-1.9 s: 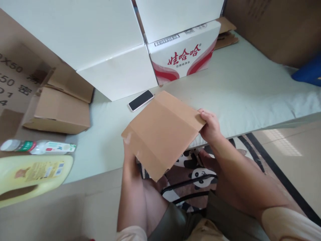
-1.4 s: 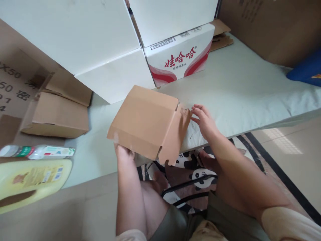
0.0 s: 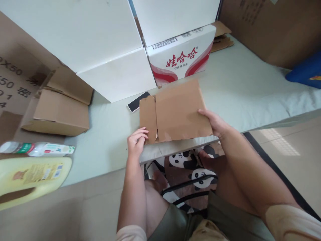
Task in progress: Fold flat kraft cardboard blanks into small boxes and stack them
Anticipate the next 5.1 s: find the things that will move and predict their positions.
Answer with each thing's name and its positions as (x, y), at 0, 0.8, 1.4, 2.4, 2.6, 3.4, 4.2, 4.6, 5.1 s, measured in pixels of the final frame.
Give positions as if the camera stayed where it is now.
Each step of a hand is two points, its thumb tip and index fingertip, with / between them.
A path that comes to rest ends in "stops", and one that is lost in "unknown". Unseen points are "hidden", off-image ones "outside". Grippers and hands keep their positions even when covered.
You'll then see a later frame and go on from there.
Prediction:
kraft cardboard box (first): (176, 112) (299, 8) (222, 42) stops
kraft cardboard box (second): (59, 112) (59, 112) (59, 112) (58, 120) (68, 114) (153, 125) (152, 123) (155, 123) (158, 123)
left hand: (144, 135)/(147, 139) (138, 127)/(143, 126) (131, 130)/(140, 131) (94, 143)/(99, 150) (90, 144)/(98, 150) (110, 140)/(117, 126) (122, 141)/(118, 140) (128, 131)/(125, 128) (135, 130)/(127, 121)
right hand: (196, 111)/(191, 114) (261, 54)/(275, 53) (213, 120)/(212, 115) (59, 133)/(49, 130) (73, 127)/(69, 126) (178, 133)/(169, 118) (182, 125)/(171, 114) (173, 128)/(169, 118) (176, 123)/(182, 99)

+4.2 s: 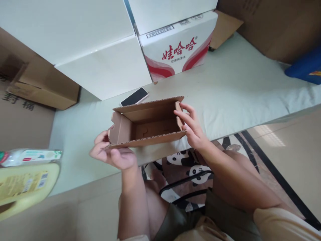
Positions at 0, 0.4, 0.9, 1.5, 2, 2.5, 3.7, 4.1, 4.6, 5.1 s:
kraft cardboard box (second): (148, 124) (153, 123) (156, 122) (148, 119) (152, 113) (157, 117) (154, 126) (161, 123) (165, 125) (165, 125)
white utility knife: (182, 115) (182, 115) (182, 115) (182, 115) (182, 115) (182, 115) (182, 113) (192, 100) (166, 123) (170, 123)
left hand: (114, 149)/(109, 147) (121, 135)/(117, 131) (129, 133)/(119, 123) (113, 131)/(117, 126) (119, 127)/(131, 124) (132, 129)/(144, 133) (140, 141)/(147, 129) (145, 147)/(152, 133) (159, 149)/(162, 133) (160, 147)/(164, 132)
right hand: (182, 127)/(170, 114) (172, 130)/(167, 118) (175, 125)/(182, 97) (184, 118)/(179, 107) (169, 135)/(176, 110) (170, 138)/(165, 130) (189, 123)/(187, 115) (194, 111)/(193, 110) (169, 137)/(164, 132) (173, 132)/(163, 128)

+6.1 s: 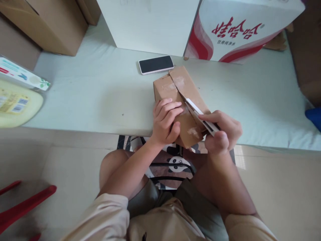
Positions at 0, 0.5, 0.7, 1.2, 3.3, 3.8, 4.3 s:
white utility knife: (200, 115) (211, 119) (214, 108) (194, 103) hidden hidden (218, 93)
right hand: (220, 133)/(197, 122) (219, 120)/(208, 121) (218, 118)/(208, 108) (199, 112)/(190, 106) unknown

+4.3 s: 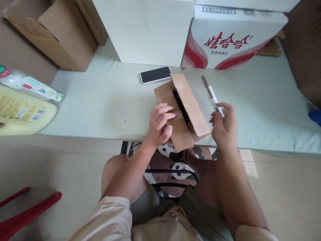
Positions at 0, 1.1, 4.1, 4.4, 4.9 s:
kraft cardboard box (second): (182, 112) (174, 102) hidden outside (266, 59)
white utility knife: (213, 98) hidden (197, 105) stops
left hand: (171, 127)/(176, 118) (142, 104)/(144, 97) (134, 99)/(141, 102) (139, 98)/(143, 102) (130, 100)/(136, 105)
right hand: (211, 148)/(209, 135) (191, 125)/(196, 111) unknown

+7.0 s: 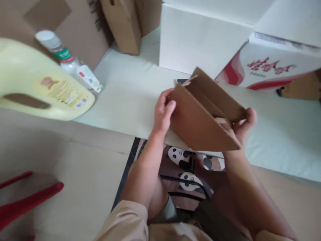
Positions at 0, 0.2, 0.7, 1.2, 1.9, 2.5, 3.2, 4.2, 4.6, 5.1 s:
kraft cardboard box (third): (206, 114) (242, 110) (265, 118) (303, 152) (307, 168) (251, 138) outside outside outside outside
white utility knife: (231, 117) (231, 117) (231, 117) (231, 117) (231, 117) (231, 117) (231, 117) (234, 118) outside (278, 138)
left hand: (174, 99)/(174, 93) (179, 98)/(178, 99) (185, 100)/(176, 103) (207, 129)/(193, 125) (199, 130)/(203, 122) (179, 122)/(175, 112) (205, 144)/(201, 146) (248, 153)/(245, 140) (268, 164)/(265, 148) (266, 167)/(263, 152)
right hand: (219, 124)/(241, 103) (228, 125)/(259, 104) (231, 125)/(234, 114) (252, 133)/(250, 129) (280, 141)/(260, 148) (239, 145)/(230, 131) (280, 158)/(263, 146) (236, 123)/(236, 118) outside/(315, 136) (280, 148)/(271, 137)

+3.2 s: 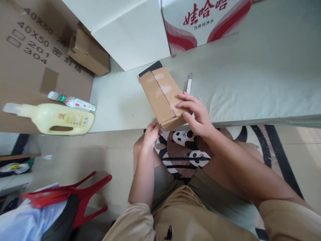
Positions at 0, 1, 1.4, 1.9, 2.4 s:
white utility knife: (189, 84) (186, 87) (179, 80) (174, 97) (173, 97)
left hand: (161, 122)/(161, 124) (159, 118)/(166, 108) (179, 121)/(182, 108) (176, 124)/(181, 112) (176, 124)/(181, 113)
right hand: (183, 113)/(174, 108) (187, 91)/(186, 87) (177, 102)/(174, 86) (177, 104)/(173, 98) (177, 103)/(170, 97)

